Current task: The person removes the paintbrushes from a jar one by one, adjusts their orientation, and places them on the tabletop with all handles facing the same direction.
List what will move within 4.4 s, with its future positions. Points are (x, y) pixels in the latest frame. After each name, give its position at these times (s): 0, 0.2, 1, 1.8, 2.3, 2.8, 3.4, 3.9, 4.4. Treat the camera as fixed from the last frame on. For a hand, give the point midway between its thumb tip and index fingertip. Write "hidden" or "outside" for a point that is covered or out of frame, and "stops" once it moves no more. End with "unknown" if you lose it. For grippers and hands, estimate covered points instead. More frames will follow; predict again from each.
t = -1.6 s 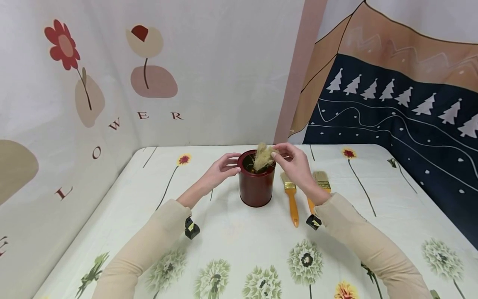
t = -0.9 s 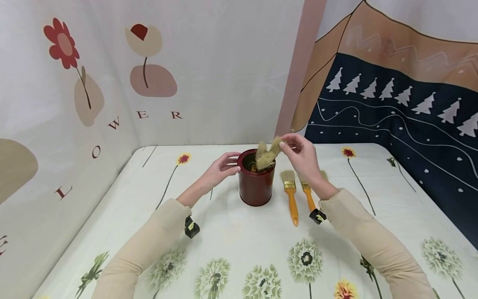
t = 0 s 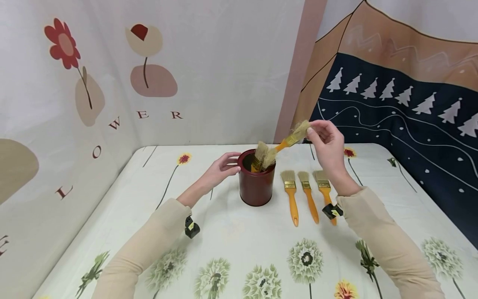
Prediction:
narrow orange-handled paintbrush: (289, 141) (292, 140) (312, 127) (332, 145) (338, 159) (346, 171) (347, 186) (345, 191) (344, 195)
right hand: (303, 127) (310, 124) (341, 115) (350, 122) (349, 130) (345, 140) (334, 156) (331, 164) (329, 170)

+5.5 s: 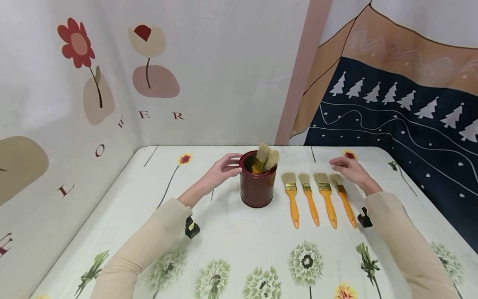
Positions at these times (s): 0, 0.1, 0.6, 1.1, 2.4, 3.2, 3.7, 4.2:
right hand: (324, 164) (320, 163) (305, 167) (289, 173) (269, 160) (270, 160) (272, 157) (280, 148)

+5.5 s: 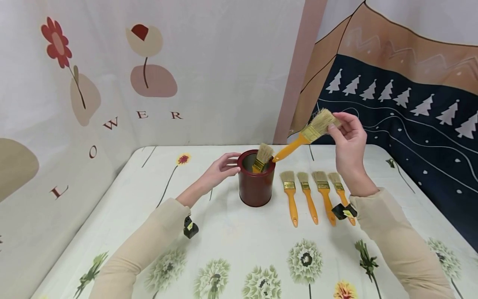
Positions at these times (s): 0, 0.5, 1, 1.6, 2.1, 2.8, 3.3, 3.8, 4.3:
wide orange-handled paintbrush: (306, 136) (325, 139) (345, 148) (366, 155) (378, 169) (369, 187) (363, 191) (359, 191) (359, 192)
right hand: (326, 118) (344, 120) (355, 124) (371, 128) (371, 139) (358, 157) (350, 166) stops

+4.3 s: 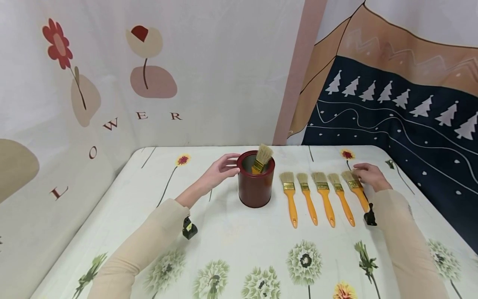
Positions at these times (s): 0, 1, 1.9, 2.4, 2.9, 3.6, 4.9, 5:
right hand: (348, 168) (323, 160) (292, 165) (284, 159) (272, 152) (263, 151) stops

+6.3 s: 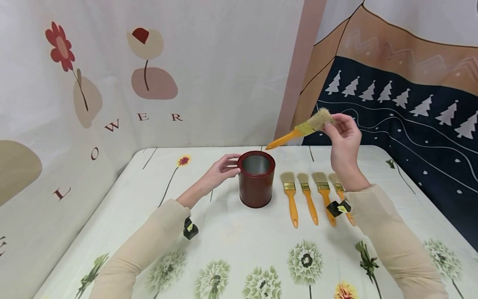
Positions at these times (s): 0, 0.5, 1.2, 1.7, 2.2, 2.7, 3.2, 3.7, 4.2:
wide orange-handled paintbrush: (300, 131) (321, 129) (341, 139) (361, 148) (378, 162) (392, 175) (386, 183) (382, 189) (378, 189)
right hand: (322, 119) (345, 118) (364, 124) (377, 128) (381, 134) (383, 144) unknown

